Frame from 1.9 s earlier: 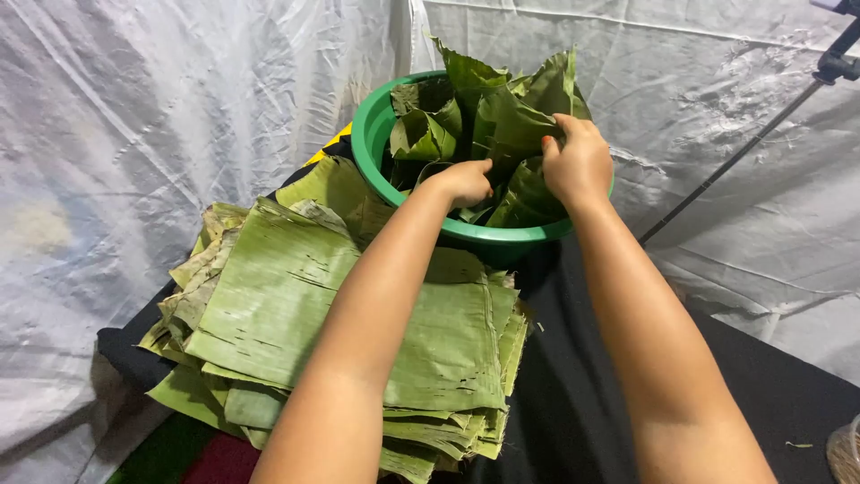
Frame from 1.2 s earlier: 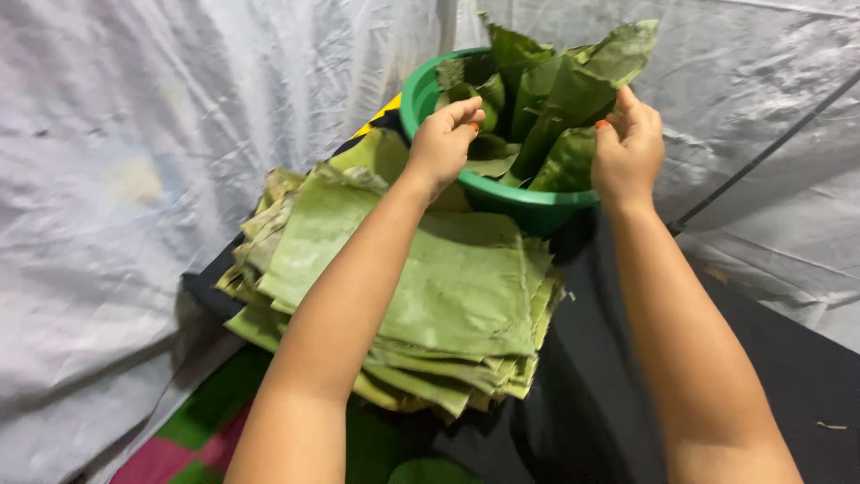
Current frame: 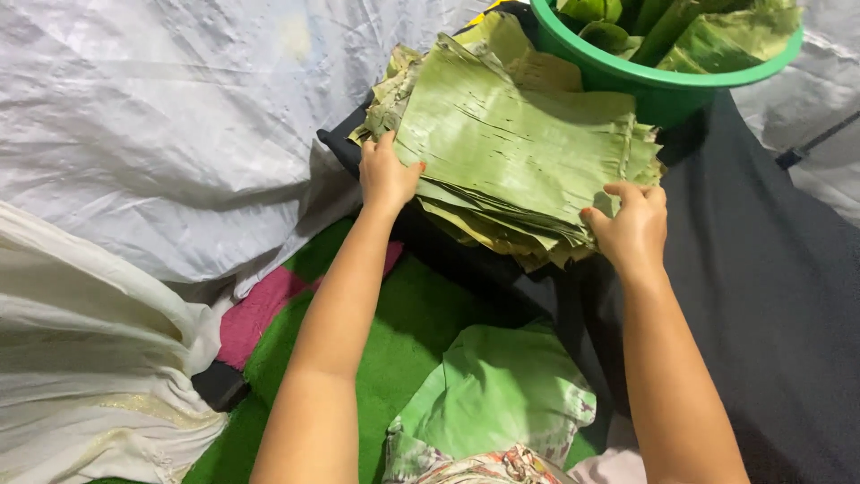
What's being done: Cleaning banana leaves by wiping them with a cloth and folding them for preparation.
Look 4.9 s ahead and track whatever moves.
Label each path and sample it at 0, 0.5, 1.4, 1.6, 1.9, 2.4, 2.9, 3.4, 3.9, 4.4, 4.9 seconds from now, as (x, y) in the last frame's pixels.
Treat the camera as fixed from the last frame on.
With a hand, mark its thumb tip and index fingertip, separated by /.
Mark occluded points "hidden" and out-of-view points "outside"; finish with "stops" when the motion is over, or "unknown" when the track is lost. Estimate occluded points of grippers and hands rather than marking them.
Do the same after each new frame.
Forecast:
flat rectangular banana leaf: (513, 141) (516, 142) (590, 147) (670, 185) (793, 280) (784, 323) (783, 323) (772, 313) (783, 317) (779, 316) (785, 324)
white checkered cloth: hidden hidden outside outside outside outside outside outside (776, 330) outside (758, 301)
left hand: (418, 164)/(390, 136) (399, 149)/(397, 141) (459, 152)/(457, 154) (537, 171)/(531, 173) (657, 252)/(648, 246) (688, 302)/(701, 279) (685, 301)/(689, 276) (685, 298)/(689, 279) (678, 293)/(687, 279) (678, 295)/(685, 281) (670, 290)/(679, 276)
right hand: (590, 217)/(610, 194) (599, 211)/(622, 195) (719, 263)/(735, 261) (809, 318)/(830, 324) outside outside outside outside (756, 348)/(787, 328) outside (745, 328)/(768, 304)

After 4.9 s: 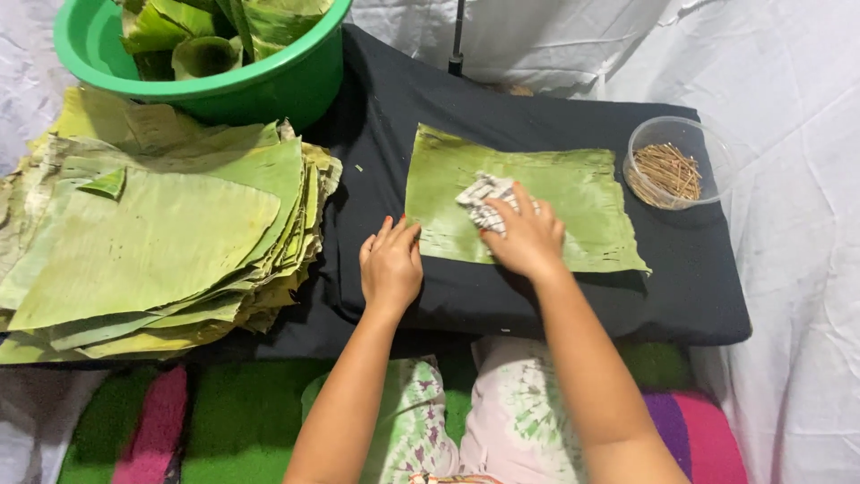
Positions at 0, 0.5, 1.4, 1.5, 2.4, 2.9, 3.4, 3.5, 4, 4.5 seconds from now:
white checkered cloth: (489, 203) (576, 200) (554, 153) (564, 152) (574, 214) (562, 198) (583, 221) (603, 224) (497, 204) (587, 200)
right hand: (484, 237)/(489, 205) (573, 225)/(576, 203) (542, 174)/(554, 152) (554, 172)/(566, 151) (567, 244)/(577, 213) (565, 236)/(565, 202) (577, 250)/(587, 221) (596, 253)/(605, 227) (506, 233)/(505, 201) (583, 227)/(593, 201)

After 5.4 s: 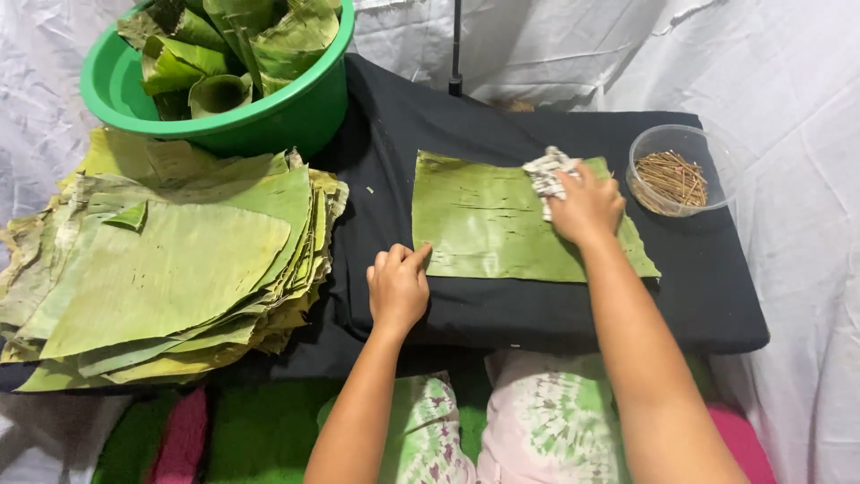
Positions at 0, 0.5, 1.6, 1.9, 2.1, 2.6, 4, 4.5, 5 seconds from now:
white checkered cloth: (552, 176) (519, 208) (524, 249) (515, 230) (501, 226) (422, 220) (422, 183) (516, 190) (434, 178)
left hand: (417, 267)/(428, 253) (417, 266)/(429, 254) (454, 265)/(456, 241) (584, 281)/(570, 243) (554, 271)/(548, 245) (455, 253)/(450, 241) (454, 209)/(451, 185) (553, 225)/(561, 190) (482, 195)/(470, 183)
right hand: (550, 198)/(557, 177) (522, 236)/(528, 206) (625, 263)/(624, 246) (624, 265)/(620, 249) (623, 264)/(622, 249) (623, 265)/(620, 249) (630, 268)/(616, 251) stops

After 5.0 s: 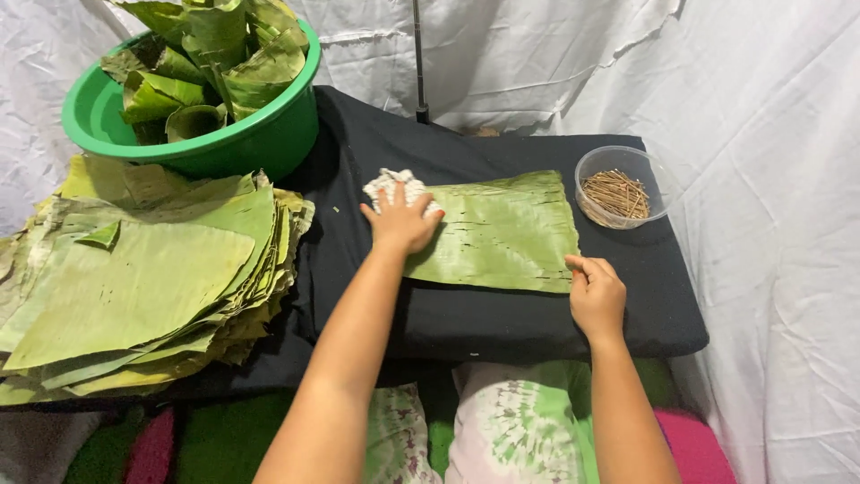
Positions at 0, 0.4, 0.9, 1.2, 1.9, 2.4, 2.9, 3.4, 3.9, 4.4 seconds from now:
white checkered cloth: (398, 195) (400, 176) (497, 243) (445, 234) (401, 210) (459, 242) (401, 246) (328, 232) stops
left hand: (442, 210)/(432, 200) (424, 201)/(424, 173) (528, 287)/(528, 258) (482, 272)/(476, 244) (432, 237)/(425, 213) (493, 285)/(493, 254) (433, 282)/(431, 256) (357, 261)/(360, 237) (385, 274)/(392, 265) (370, 254)/(378, 246)
right hand: (580, 275)/(567, 260) (580, 275)/(566, 261) (582, 273)/(569, 259) (597, 270)/(585, 255) (595, 273)/(584, 257) (594, 271)/(583, 256) (591, 273)/(580, 256) (590, 272)/(579, 258) (592, 271)/(592, 252) (587, 268)/(584, 256)

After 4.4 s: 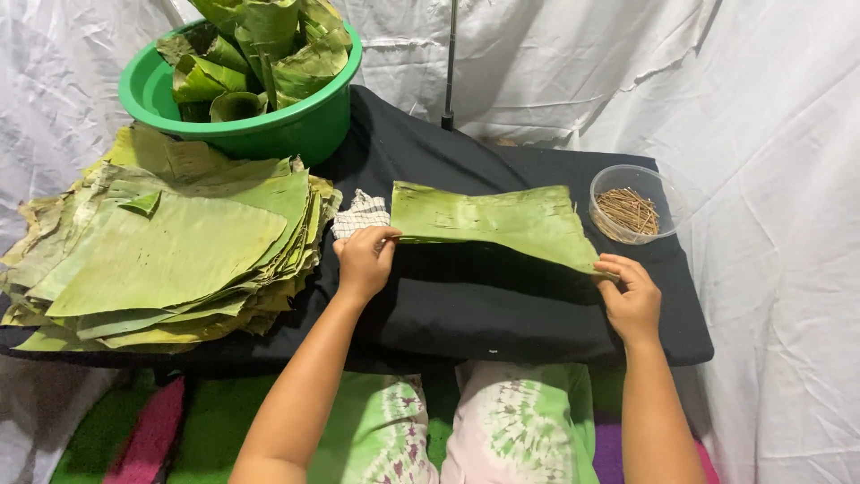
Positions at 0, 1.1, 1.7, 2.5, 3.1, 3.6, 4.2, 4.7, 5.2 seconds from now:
flat rectangular banana leaf: (489, 219) (496, 235) stops
white checkered cloth: (361, 219) (361, 219) (361, 219) (361, 223) (390, 201) (490, 230) (413, 227) (496, 222) (473, 206)
left hand: (392, 244)/(400, 238) (405, 183)/(408, 180) (433, 218)/(408, 179) (408, 246)/(404, 218) (397, 222)/(384, 207) (522, 275)/(522, 255) (435, 260)/(439, 246) (522, 264)/(524, 239) (496, 245)/(496, 221)
right hand: (598, 276)/(596, 264) (581, 241)/(611, 198) (589, 241)/(590, 223) (565, 259)/(569, 242) stops

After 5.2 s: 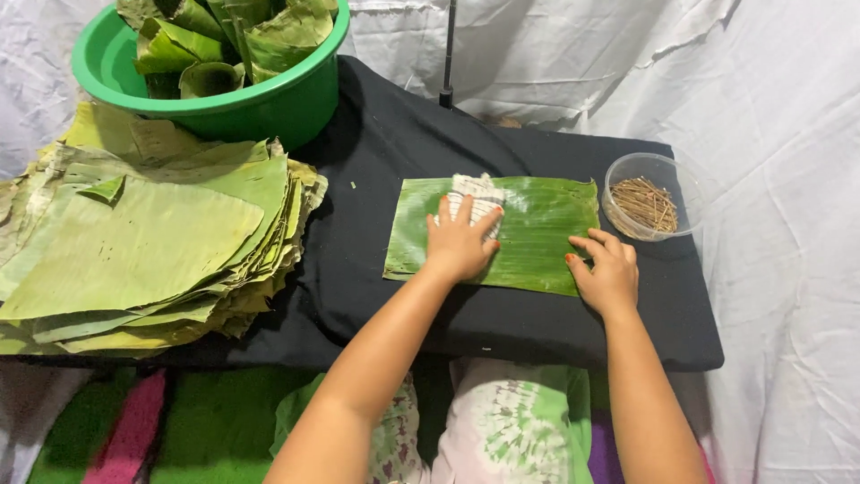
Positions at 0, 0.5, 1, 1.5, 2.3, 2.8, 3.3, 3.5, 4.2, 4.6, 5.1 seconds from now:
white checkered cloth: (473, 203) (403, 189) (507, 210) (427, 183) (499, 230) (406, 220) (494, 236) (487, 222) (474, 179) (471, 178) (402, 173)
left hand: (497, 242)/(498, 215) (422, 209)/(422, 190) (537, 254)/(542, 224) (456, 218)/(457, 195) (520, 273)/(524, 243) (431, 254)/(427, 225) (524, 277)/(527, 246) (515, 261)/(517, 234) (485, 199)/(498, 186) (494, 214)/(497, 191) (418, 192)/(422, 176)

